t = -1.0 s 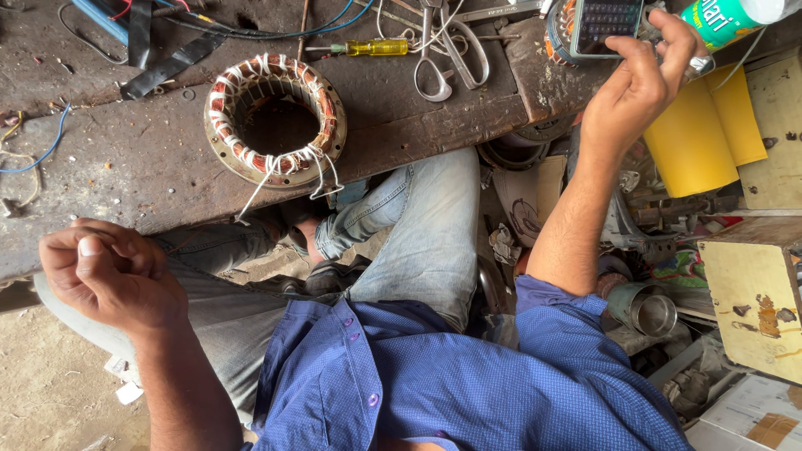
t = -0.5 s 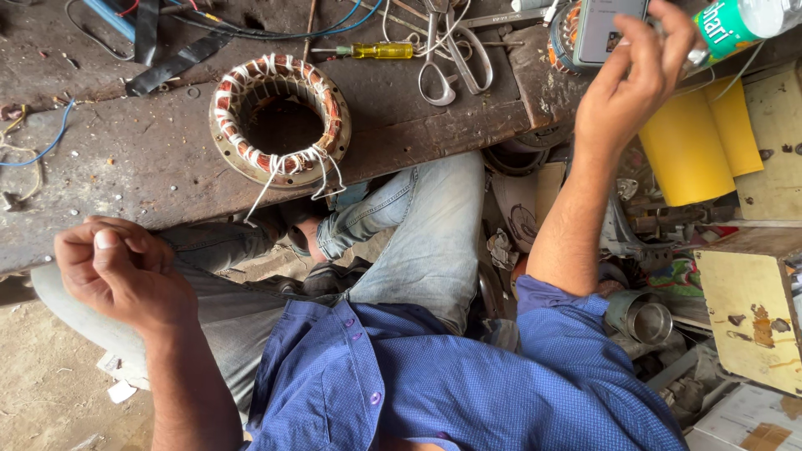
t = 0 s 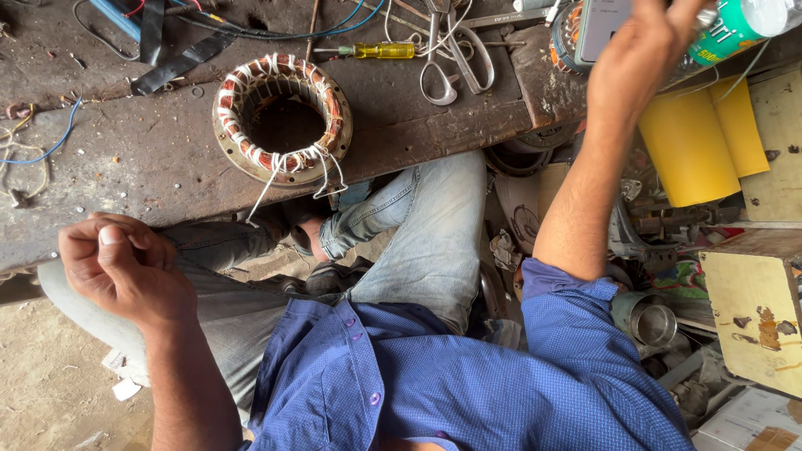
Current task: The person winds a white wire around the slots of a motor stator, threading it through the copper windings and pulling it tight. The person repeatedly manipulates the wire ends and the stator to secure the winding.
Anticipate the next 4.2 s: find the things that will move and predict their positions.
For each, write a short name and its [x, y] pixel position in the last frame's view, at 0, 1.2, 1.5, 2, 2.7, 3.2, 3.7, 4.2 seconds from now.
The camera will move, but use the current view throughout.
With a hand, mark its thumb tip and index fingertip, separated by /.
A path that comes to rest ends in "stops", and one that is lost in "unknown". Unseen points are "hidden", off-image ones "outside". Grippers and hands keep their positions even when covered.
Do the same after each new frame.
white binding wire: [259, 203] [342, 292] [346, 311] [374, 241] [291, 231] [290, 217] stops
left hand: [113, 227]/[126, 244] outside/[17, 407] outside/[52, 376] [117, 255]/[133, 241] [114, 188]/[115, 175] stops
right hand: [646, 22]/outside [447, 291]/[438, 254] [455, 312]/[428, 300] [417, 250]/[414, 237] [664, 36]/outside [674, 18]/[669, 19] [679, 18]/[678, 10] [677, 10]/[676, 3]

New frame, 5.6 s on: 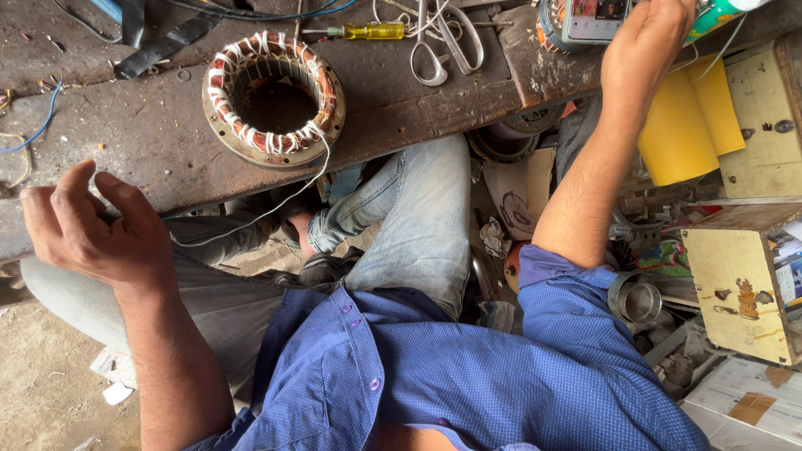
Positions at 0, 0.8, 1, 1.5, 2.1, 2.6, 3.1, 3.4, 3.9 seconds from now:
white binding wire: [276, 208] [277, 210] [277, 209] [276, 209] [274, 208] [278, 208] [277, 213] [283, 214] [295, 226]
left hand: [86, 188]/[92, 171] [90, 187]/[93, 170] [91, 187]/[93, 170] [92, 186]/[95, 170] [87, 191]/[92, 174] [91, 193]/[98, 177] [95, 192]/[99, 180] [156, 222]/[158, 211] [286, 280]/[271, 258]
right hand: outside [652, 3]/outside [649, 1]/[645, 5] outside/[638, 1] outside outside unknown

